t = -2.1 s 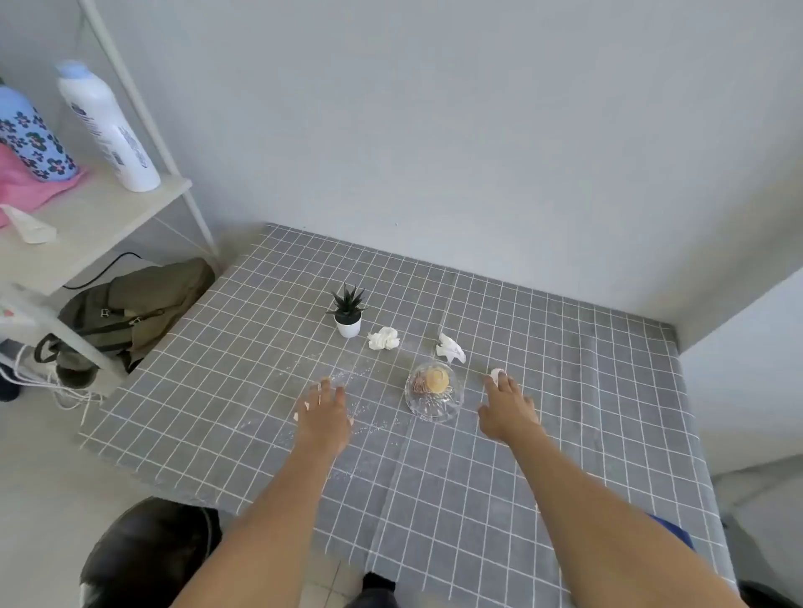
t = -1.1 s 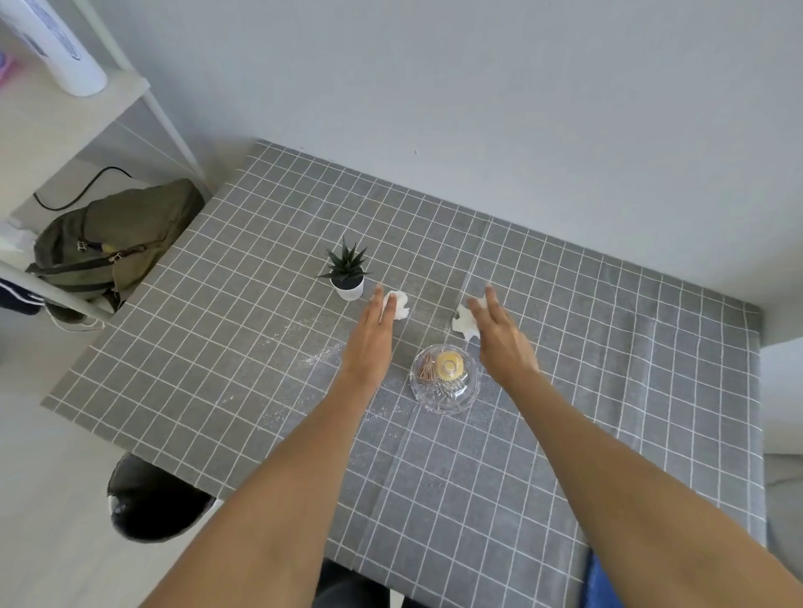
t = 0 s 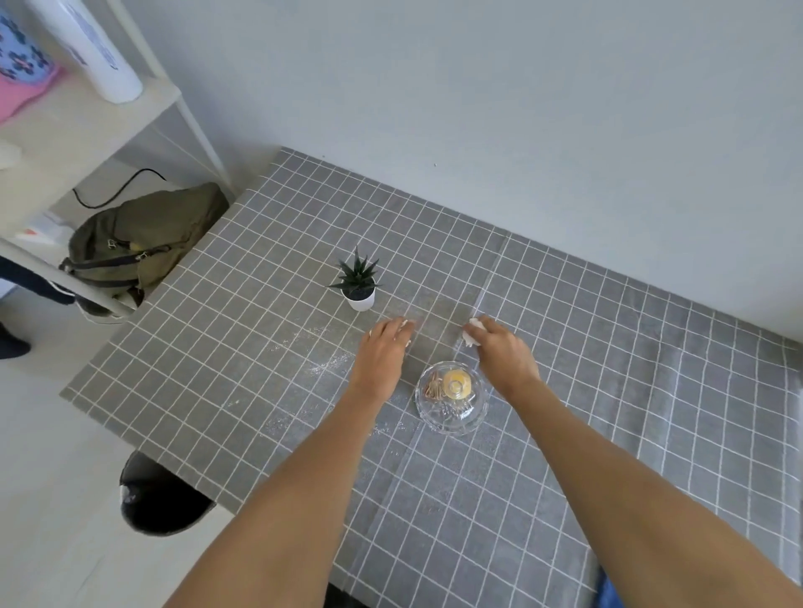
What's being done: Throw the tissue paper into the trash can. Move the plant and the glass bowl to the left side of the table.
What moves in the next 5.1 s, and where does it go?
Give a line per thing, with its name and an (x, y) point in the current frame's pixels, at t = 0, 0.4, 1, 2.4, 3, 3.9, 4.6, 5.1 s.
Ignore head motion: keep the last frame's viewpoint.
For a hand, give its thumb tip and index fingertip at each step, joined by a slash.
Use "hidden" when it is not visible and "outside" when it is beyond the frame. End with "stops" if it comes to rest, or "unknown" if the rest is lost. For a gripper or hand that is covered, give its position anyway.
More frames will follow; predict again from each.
crumpled white tissue: (404, 331) (335, 357) (128, 452) (147, 491) (189, 472) (189, 472) hidden hidden
crumpled white tissue: (473, 332) (407, 311) (227, 383) (203, 461) (232, 442) (232, 442) hidden hidden
left hand: (392, 350)/(410, 318) (322, 384)/(323, 340) (46, 498)/(38, 460) (63, 516)/(58, 493) (109, 484)/(85, 467) outside (38, 452)/(25, 400) (253, 427)/(245, 372)
right hand: (485, 347)/(466, 326) (415, 338)/(391, 311) (156, 442)/(137, 416) (117, 487)/(103, 460) (142, 468)/(130, 442) outside (139, 453)/(157, 398) (353, 451)/(376, 402)

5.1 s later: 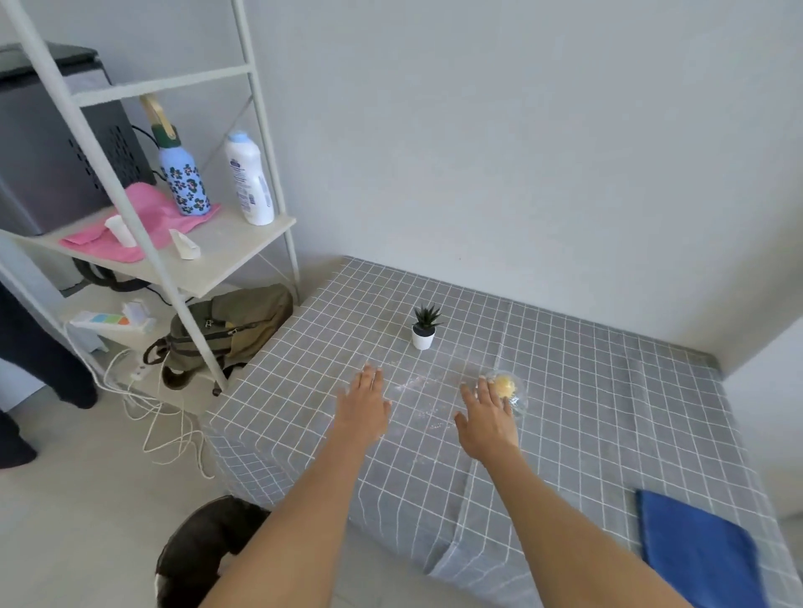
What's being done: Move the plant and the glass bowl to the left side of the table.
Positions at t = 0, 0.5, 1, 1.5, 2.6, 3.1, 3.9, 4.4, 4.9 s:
small plant in white pot: (424, 330) (424, 330) (424, 330) (423, 328) (390, 335) (329, 341) (312, 337) stops
glass bowl with yellow ornament: (501, 394) (501, 394) (501, 394) (497, 392) (470, 372) (386, 330) (336, 317) stops
left hand: (388, 397)/(378, 363) (418, 381)/(411, 351) (420, 358)/(402, 331) (432, 346)/(408, 328) (403, 347)/(383, 329) (345, 349)/(320, 338) (325, 334)/(301, 335) (327, 340)/(290, 329) (333, 364)/(304, 354)
right hand: (458, 407)/(465, 377) (490, 398)/(512, 370) (474, 398)/(510, 371) (470, 396)/(512, 376) (449, 377)/(484, 355) (371, 345)/(393, 312) (328, 337)/(337, 298) (334, 334)/(341, 292) (398, 338)/(409, 317)

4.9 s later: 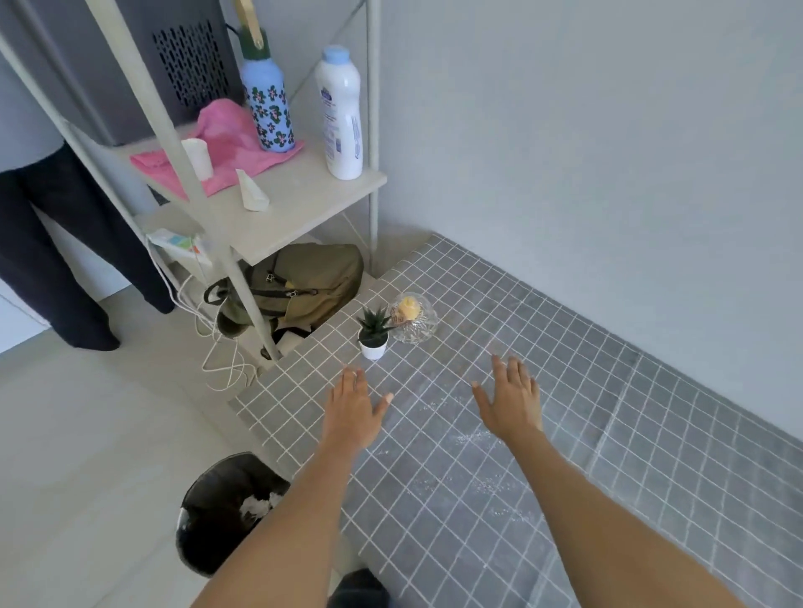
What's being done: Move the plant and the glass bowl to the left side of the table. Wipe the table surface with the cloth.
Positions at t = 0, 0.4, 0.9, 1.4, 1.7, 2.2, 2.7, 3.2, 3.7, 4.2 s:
blue cloth: outside outside outside outside outside outside outside outside outside (506, 484)
left hand: (388, 390)/(357, 363) (463, 438)/(445, 393) (598, 566)/(586, 496) outside outside outside outside outside outside (428, 524)/(458, 468)
right hand: (478, 379)/(500, 351) (559, 478)/(586, 446) outside outside outside outside outside outside outside (551, 539)/(557, 482)

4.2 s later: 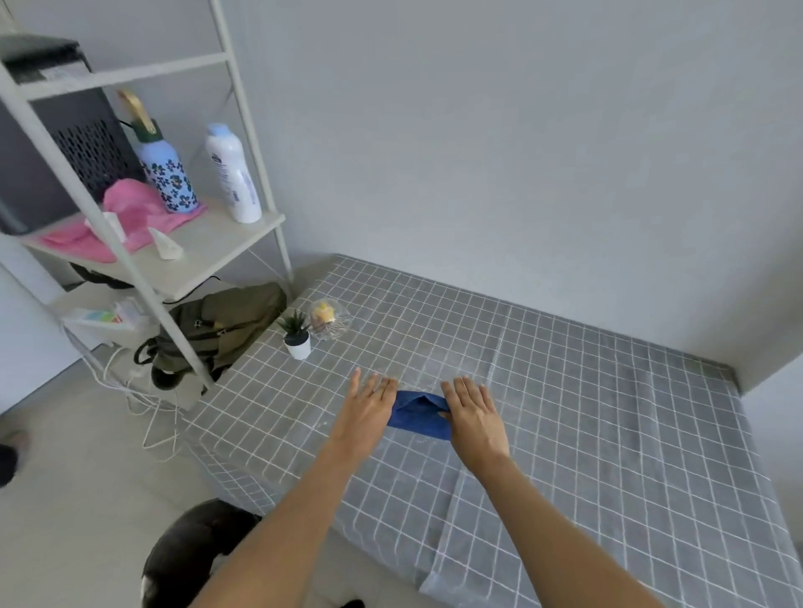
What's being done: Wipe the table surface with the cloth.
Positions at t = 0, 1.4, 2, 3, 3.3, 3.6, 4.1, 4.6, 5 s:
blue cloth: (420, 414) (408, 404) (416, 411) (414, 423) (347, 425) (332, 433) (322, 438) (345, 443) (354, 449)
left hand: (362, 454)/(377, 406) (342, 377)/(347, 357) (333, 378)/(341, 357) (330, 380)/(337, 358) (296, 394)/(309, 375) (285, 392)/(296, 371) stops
right hand: (458, 439)/(451, 396) (377, 388)/(410, 372) (392, 399)/(415, 377) (393, 408)/(413, 387) (326, 412)/(344, 389) (314, 419)/(334, 398) (304, 424)/(326, 401) (329, 427)/(350, 404) (341, 434)/(360, 411)

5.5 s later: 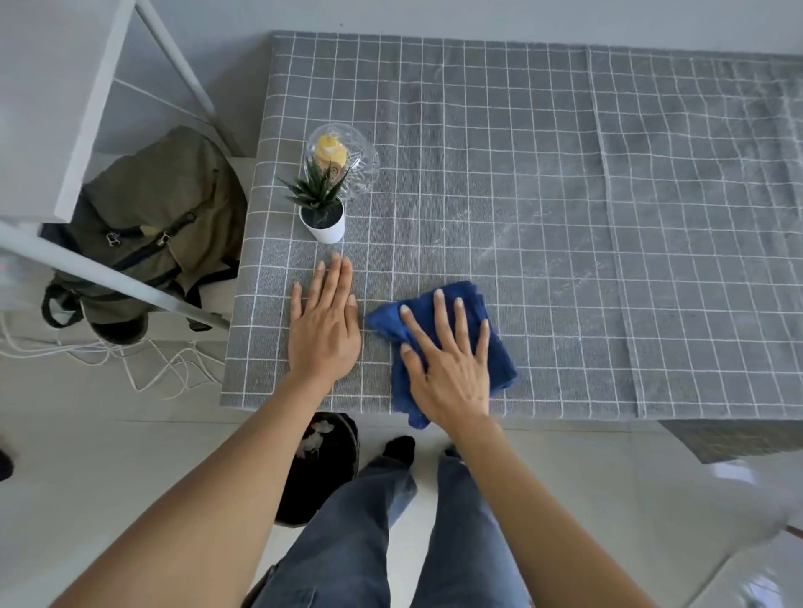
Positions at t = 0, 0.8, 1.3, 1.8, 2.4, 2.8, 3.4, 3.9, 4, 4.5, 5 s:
blue cloth: (443, 350) (494, 342) (484, 346) (522, 312) (485, 247) (473, 268) (470, 268) (456, 279) (455, 280) (451, 283) (475, 269)
left hand: (349, 299)/(341, 260) (347, 297)/(340, 259) (348, 297)/(341, 260) (392, 263)/(385, 227) (385, 244)/(379, 210) (387, 242)/(378, 208) (385, 245)/(378, 210) (362, 271)/(356, 234) stops
right hand: (407, 346)/(405, 305) (462, 332)/(464, 294) (454, 337)/(457, 297) (505, 292)/(524, 258) (458, 237)/(457, 204) (440, 267)/(433, 232) (439, 268)/(429, 233) (424, 277)/(417, 241) (422, 280)/(412, 245) (418, 280)/(412, 244) (438, 261)/(440, 226)

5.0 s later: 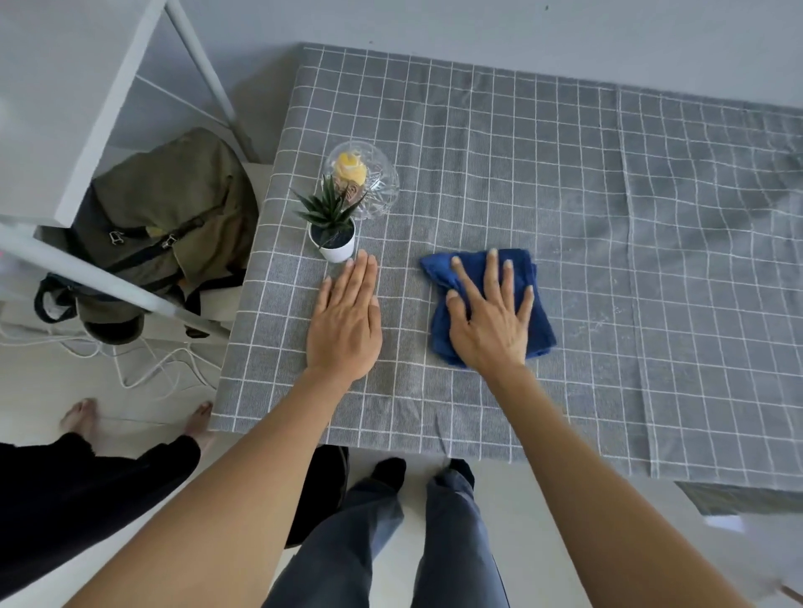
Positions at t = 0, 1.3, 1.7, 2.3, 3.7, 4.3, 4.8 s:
blue cloth: (489, 305) (471, 308) (553, 312) (560, 315) (570, 347) (568, 351) (573, 342)
left hand: (372, 297)/(367, 258) (372, 297)/(367, 258) (372, 297)/(367, 256) (463, 289)/(455, 251) stops
right hand: (452, 292)/(457, 256) (440, 297)/(439, 261) (524, 296)/(536, 261) (533, 298)/(540, 263) (544, 337)/(545, 300) (538, 337)/(539, 300) (543, 329)/(545, 292)

